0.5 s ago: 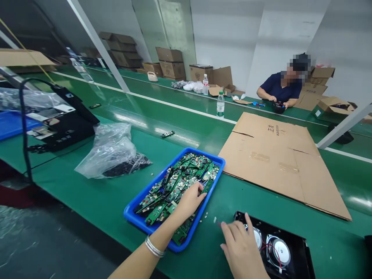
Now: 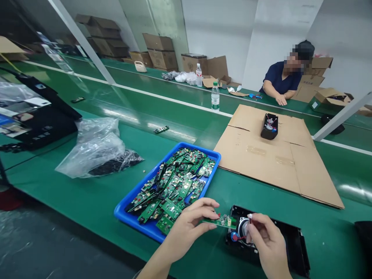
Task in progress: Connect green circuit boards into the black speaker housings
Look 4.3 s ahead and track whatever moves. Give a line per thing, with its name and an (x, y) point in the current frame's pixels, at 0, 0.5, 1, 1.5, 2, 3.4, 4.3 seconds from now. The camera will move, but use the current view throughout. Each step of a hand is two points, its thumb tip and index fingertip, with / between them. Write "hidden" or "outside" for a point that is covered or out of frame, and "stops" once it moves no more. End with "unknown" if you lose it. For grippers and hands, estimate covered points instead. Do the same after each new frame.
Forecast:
green circuit board: (224, 222) (228, 233) (224, 238) (225, 243) (225, 249) (249, 236) (254, 243)
left hand: (215, 222)/(218, 221) (230, 235)/(228, 212) (231, 231)/(231, 217) (236, 244)/(235, 222) (229, 258)/(230, 233) (252, 241)/(250, 226) (250, 245)/(265, 237)
right hand: (248, 225)/(243, 223) (238, 233)/(231, 238) (235, 235)/(229, 238) (235, 241)/(229, 247) (240, 259)/(225, 251) (261, 239)/(255, 247) (261, 243)/(254, 242)

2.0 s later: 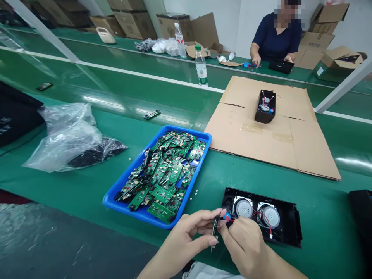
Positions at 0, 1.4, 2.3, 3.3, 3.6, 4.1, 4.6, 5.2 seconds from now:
green circuit board: (215, 231) (242, 214) (246, 221) (243, 215) stops
left hand: (219, 238)/(221, 214) (244, 219)/(244, 204) (242, 224)/(258, 215) (243, 219)/(245, 210) (245, 219)/(247, 209) (243, 215)/(242, 204) (244, 217)/(247, 207) (245, 216)/(250, 209)
right hand: (229, 241)/(216, 232) (254, 217)/(248, 223) (253, 221)/(247, 219) (273, 216)/(268, 221) (276, 213)/(270, 214) (262, 220)/(254, 216) (257, 217)/(251, 223) (258, 220)/(250, 221)

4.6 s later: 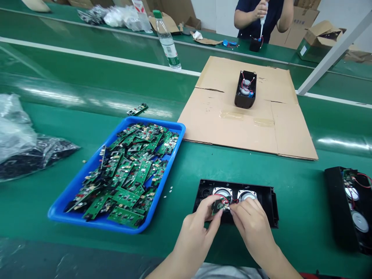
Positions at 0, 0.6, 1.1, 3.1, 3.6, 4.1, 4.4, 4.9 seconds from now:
black speaker housing: (237, 203) (237, 203) (237, 203) (305, 199) (323, 194) (349, 186) stops
black speaker housing: (246, 89) (246, 89) (246, 89) (246, 89) (246, 89) (246, 89) (248, 90) (237, 136)
green circuit board: (220, 205) (220, 206) (221, 206) (307, 185) hidden hidden hidden hidden
green circuit board: (138, 110) (138, 110) (138, 110) (138, 110) (138, 110) (138, 110) (114, 80) hidden
right hand: (233, 208)/(228, 214) (234, 210)/(227, 212) (232, 211)/(229, 215) (303, 213)/(319, 208) unknown

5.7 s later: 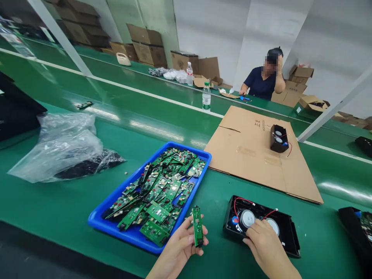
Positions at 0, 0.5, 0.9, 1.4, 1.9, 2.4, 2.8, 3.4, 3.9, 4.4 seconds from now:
green circuit board: (198, 226) (210, 231) (213, 230) (216, 237) (217, 230) (216, 241) (217, 241) (220, 246) (222, 242) (223, 252)
left hand: (198, 232)/(201, 216) (207, 237)/(214, 220) (212, 236)/(214, 219) (211, 239)/(210, 228) (213, 229)/(215, 218) (216, 229)/(217, 220) (222, 226)/(221, 216) (225, 237)/(225, 221) (224, 257)/(225, 223) (226, 264)/(226, 233)
right hand: (246, 234)/(247, 240) (249, 208)/(242, 200) (251, 213)/(249, 207) (234, 226)/(230, 231) (230, 231)/(225, 239) (227, 234)/(218, 236) (226, 237)/(218, 241) (229, 242)/(220, 244) (231, 246)/(224, 250) (232, 246)/(225, 253)

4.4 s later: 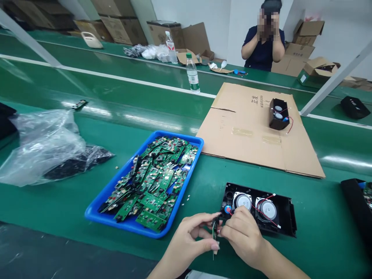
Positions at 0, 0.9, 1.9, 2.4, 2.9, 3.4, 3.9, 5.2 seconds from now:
green circuit board: (216, 235) (238, 225) (238, 214) (240, 210) (240, 213) (238, 209) (235, 207) (239, 210)
left hand: (220, 245)/(220, 216) (240, 227)/(235, 211) (242, 218)/(237, 208) (243, 216)/(242, 206) (239, 215)/(246, 209) (240, 212)/(240, 205) (238, 209)/(236, 204) (241, 210)/(240, 206)
right hand: (224, 230)/(218, 236) (277, 222)/(270, 230) (254, 212)/(250, 214) (251, 212)/(245, 215) (247, 212)/(244, 212) (265, 204)/(259, 198) (261, 206)/(258, 208) (253, 212)/(247, 217)

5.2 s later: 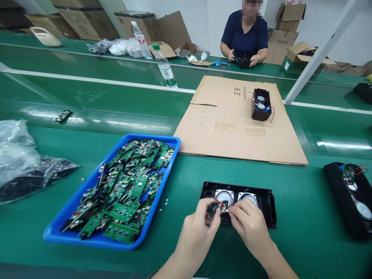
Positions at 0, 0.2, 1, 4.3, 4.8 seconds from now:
left hand: (217, 209)/(217, 205) (217, 211)/(219, 207) (220, 217)/(226, 216) unknown
right hand: (231, 210)/(226, 215) (230, 211)/(225, 216) (229, 213)/(223, 204) (251, 120)/(253, 114) (255, 122)/(261, 111)

